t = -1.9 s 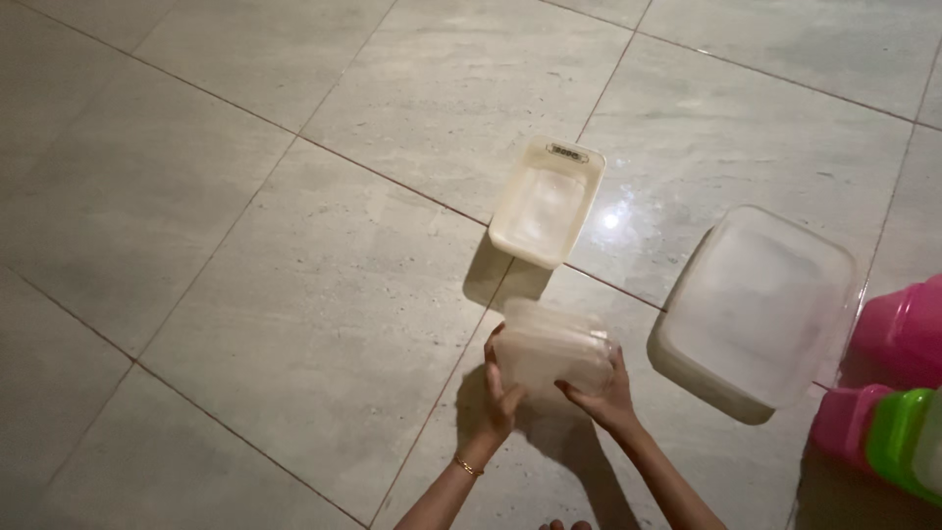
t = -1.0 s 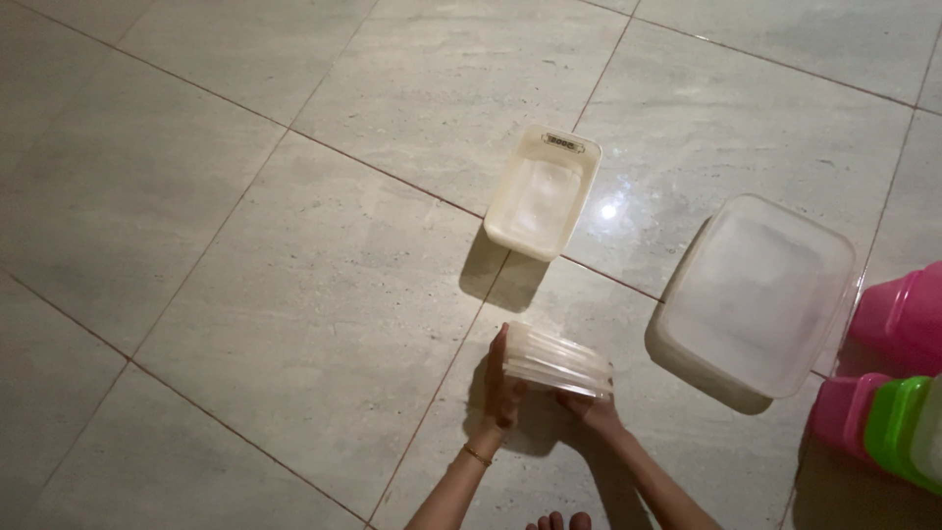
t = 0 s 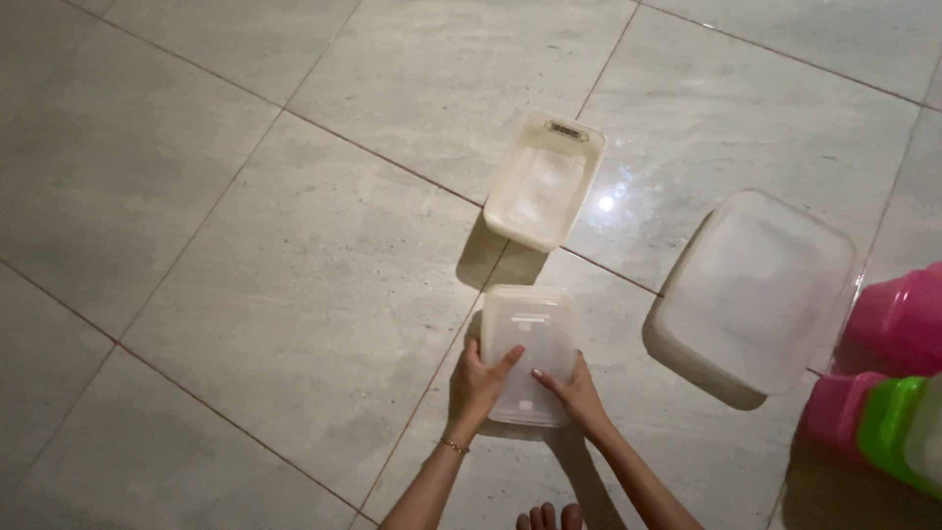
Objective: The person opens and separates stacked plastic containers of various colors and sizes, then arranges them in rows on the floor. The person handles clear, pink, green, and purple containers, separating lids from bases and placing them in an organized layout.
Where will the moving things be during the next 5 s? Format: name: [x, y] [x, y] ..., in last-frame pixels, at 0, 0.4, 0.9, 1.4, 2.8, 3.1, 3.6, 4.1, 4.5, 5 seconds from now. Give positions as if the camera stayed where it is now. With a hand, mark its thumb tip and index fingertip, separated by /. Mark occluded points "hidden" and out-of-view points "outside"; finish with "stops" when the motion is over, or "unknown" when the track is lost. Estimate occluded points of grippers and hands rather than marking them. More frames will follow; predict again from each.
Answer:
stack of small translucent lids: [528, 353] [480, 338] [511, 348] [456, 300] [451, 173] stops
large clear lid: [757, 290] [757, 290] [757, 290] [757, 290] [757, 290] [757, 290] [738, 293] [626, 328] [599, 330] [598, 334]
large clear container base: [751, 299] [751, 299] [751, 299] [751, 299] [751, 299] [751, 299] [733, 302] [624, 335] [598, 338] [598, 341]
left hand: [523, 349]/[489, 341] [477, 330]/[448, 337] [498, 370]/[479, 354] [444, 336]/[415, 321] [399, 208]/[368, 208] [459, 312]/[434, 298] [588, 365]/[548, 322] [545, 375]/[514, 347] [530, 377]/[515, 359] [542, 376]/[523, 345]
right hand: [537, 373]/[555, 351] [529, 382]/[539, 347] [535, 365]/[545, 345] [535, 356]/[546, 325] [508, 379]/[510, 359] [540, 389]/[551, 384] [640, 344]/[647, 308] [552, 397]/[543, 356] [635, 386]/[674, 363] [659, 389]/[671, 365]

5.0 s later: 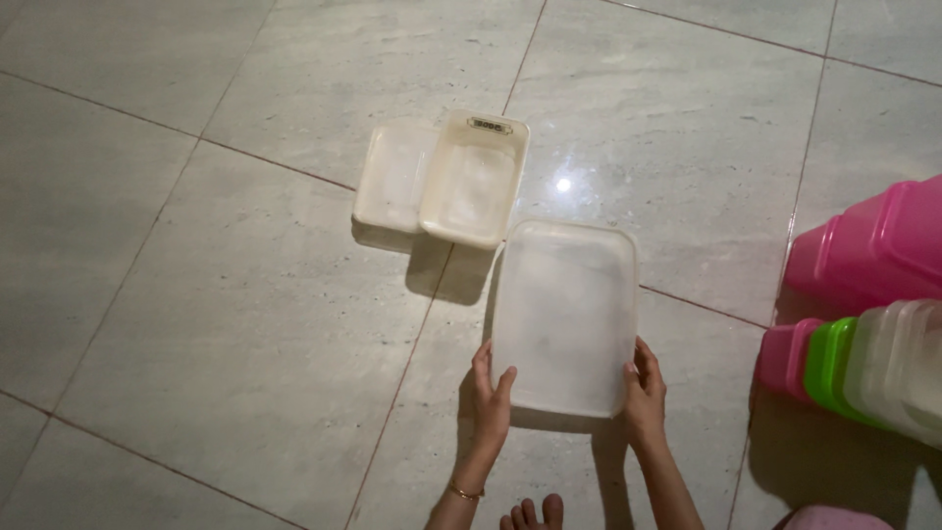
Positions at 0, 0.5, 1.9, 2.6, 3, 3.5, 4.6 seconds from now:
large clear lid: [565, 318] [579, 305] [587, 213] [607, 304] [637, 314] [498, 319] [285, 167]
large clear container base: [565, 325] [577, 314] [586, 223] [607, 317] [614, 321] [611, 325] [586, 290]
left hand: [513, 368]/[490, 340] [512, 354]/[499, 316] [509, 337]/[487, 315] [537, 360]/[518, 329] [536, 364]/[525, 348] [463, 421]/[462, 408] [255, 241]/[253, 240]
right hand: [627, 364]/[636, 339] [636, 359]/[647, 335] [642, 256]/[652, 237] [656, 373]/[676, 352] [682, 392]/[701, 374] [561, 374]/[577, 350] [624, 358]/[653, 326]

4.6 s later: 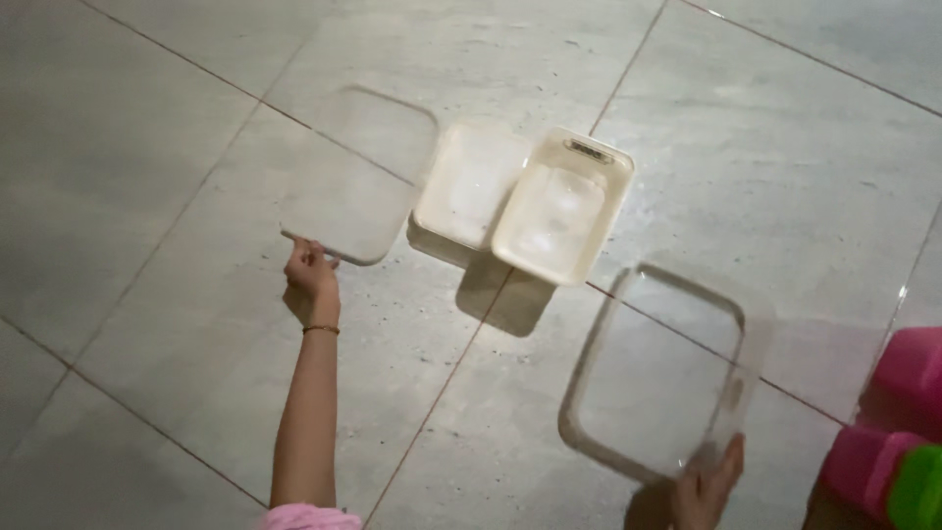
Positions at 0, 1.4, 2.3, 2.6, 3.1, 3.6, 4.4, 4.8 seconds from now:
large clear lid: [361, 177] [377, 188] stops
large clear container base: [670, 375] [678, 279] stops
stack of clear tubs with round cup: outside outside outside [777, 456] [727, 467] [740, 476] [639, 298] [682, 259]
left hand: [313, 244]/[310, 239] outside outside/[930, 518] outside/[684, 463] outside/[672, 486] [713, 529]/[666, 473] [614, 362]/[582, 341] [650, 317]/[609, 289]
right hand: [694, 460]/[740, 433] outside outside [890, 521]/[924, 484] [804, 464]/[821, 420] [786, 492]/[816, 457] [819, 148]/[808, 104] [876, 122]/[843, 129]

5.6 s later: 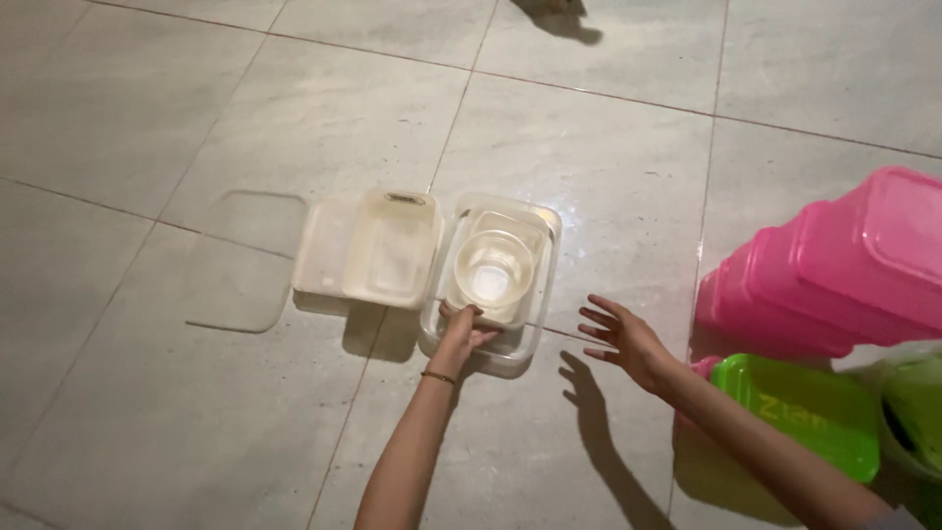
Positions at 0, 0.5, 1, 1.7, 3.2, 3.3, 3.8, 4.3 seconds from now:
green lid with yellow lettering: [798, 417] [798, 417] [798, 417] [798, 417] [707, 396] [733, 415] outside outside
green container base: [790, 424] [790, 424] [790, 424] [790, 424] [701, 406] [722, 421] outside outside
left hand: [477, 308]/[449, 300] [466, 294]/[454, 298] [642, 400]/[580, 355] [694, 490]/[664, 414] [627, 408]/[614, 374] [619, 427]/[618, 401] [660, 455]/[678, 480] [681, 456]/[688, 473]
right hand: [608, 301]/[590, 297] [625, 336]/[605, 330] [683, 377]/[657, 361] [862, 493]/[850, 479] [776, 402]/[773, 371] [829, 401]/[802, 374] [724, 443]/[702, 427] [753, 431]/[730, 447]

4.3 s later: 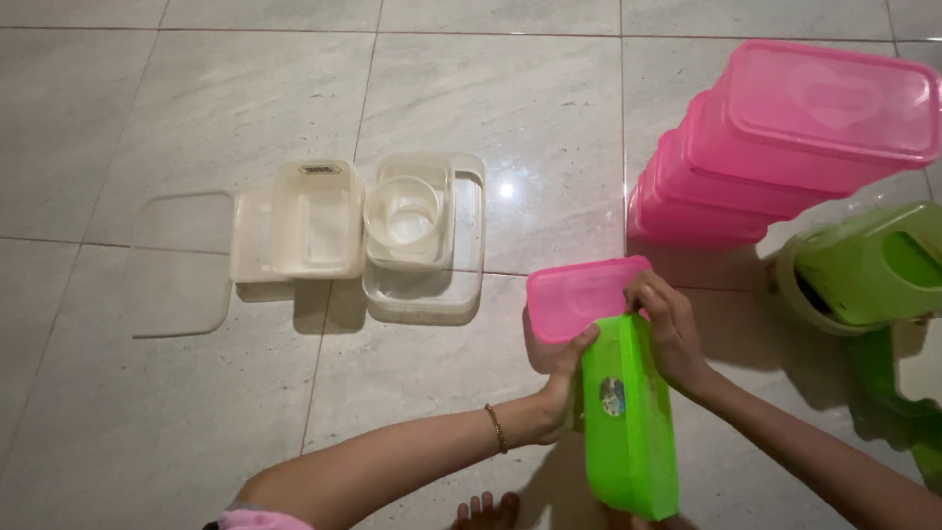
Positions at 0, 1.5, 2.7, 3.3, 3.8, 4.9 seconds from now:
green lid with yellow lettering: [651, 417] [648, 413] [591, 478] [495, 363] [488, 316] [481, 333]
green container base: [614, 417] [611, 412] [471, 402] [382, 409] [454, 418] [463, 390]
left hand: [594, 331]/[620, 353] [585, 326]/[621, 353] [403, 385]/[465, 366] [328, 423]/[361, 393] [419, 404]/[446, 400] [450, 376]/[426, 354]
right hand: [647, 290]/[637, 312] [609, 266]/[612, 299] [572, 388]/[561, 438] [528, 338]/[522, 342] [516, 349]/[506, 337] [523, 360]/[513, 338]

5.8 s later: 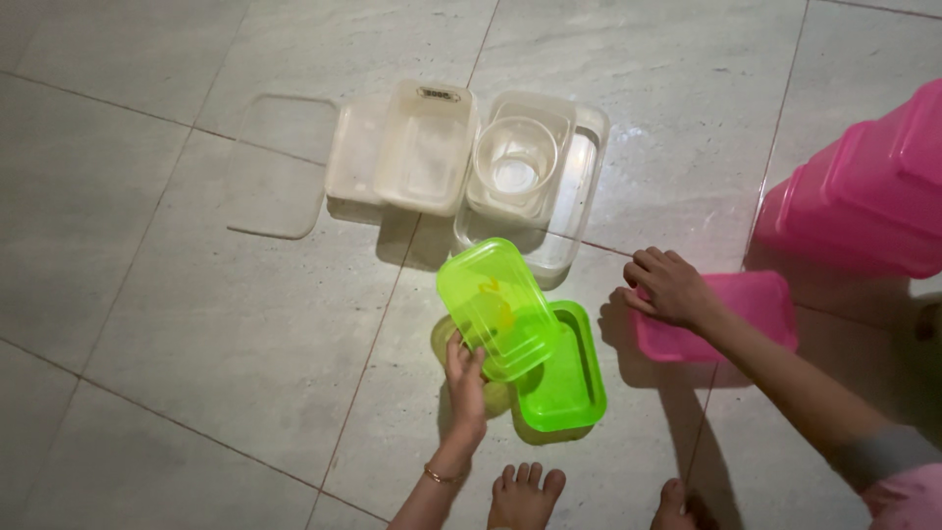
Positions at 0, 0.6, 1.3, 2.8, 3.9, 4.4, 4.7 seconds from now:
green lid with yellow lettering: [497, 308] [505, 313] [541, 333] [551, 361] stops
small pink lid: [714, 315] [714, 316] [686, 335] [655, 379] [670, 378] [693, 380] [712, 372]
small pink container base: [709, 322] [710, 324] [682, 342] [653, 384] [666, 384] [646, 373] [650, 372]
left hand: [479, 350]/[464, 326] [485, 353]/[469, 329] [511, 372]/[497, 348] [541, 394]/[511, 355] [634, 404]/[612, 346] [612, 388]/[611, 347] [627, 385]/[622, 342]
right hand: [623, 295]/[637, 284] [618, 300]/[627, 291] [648, 279]/[647, 274] [595, 306]/[612, 303] [611, 305]/[620, 310] [679, 281]/[689, 296] [699, 260]/[712, 281]

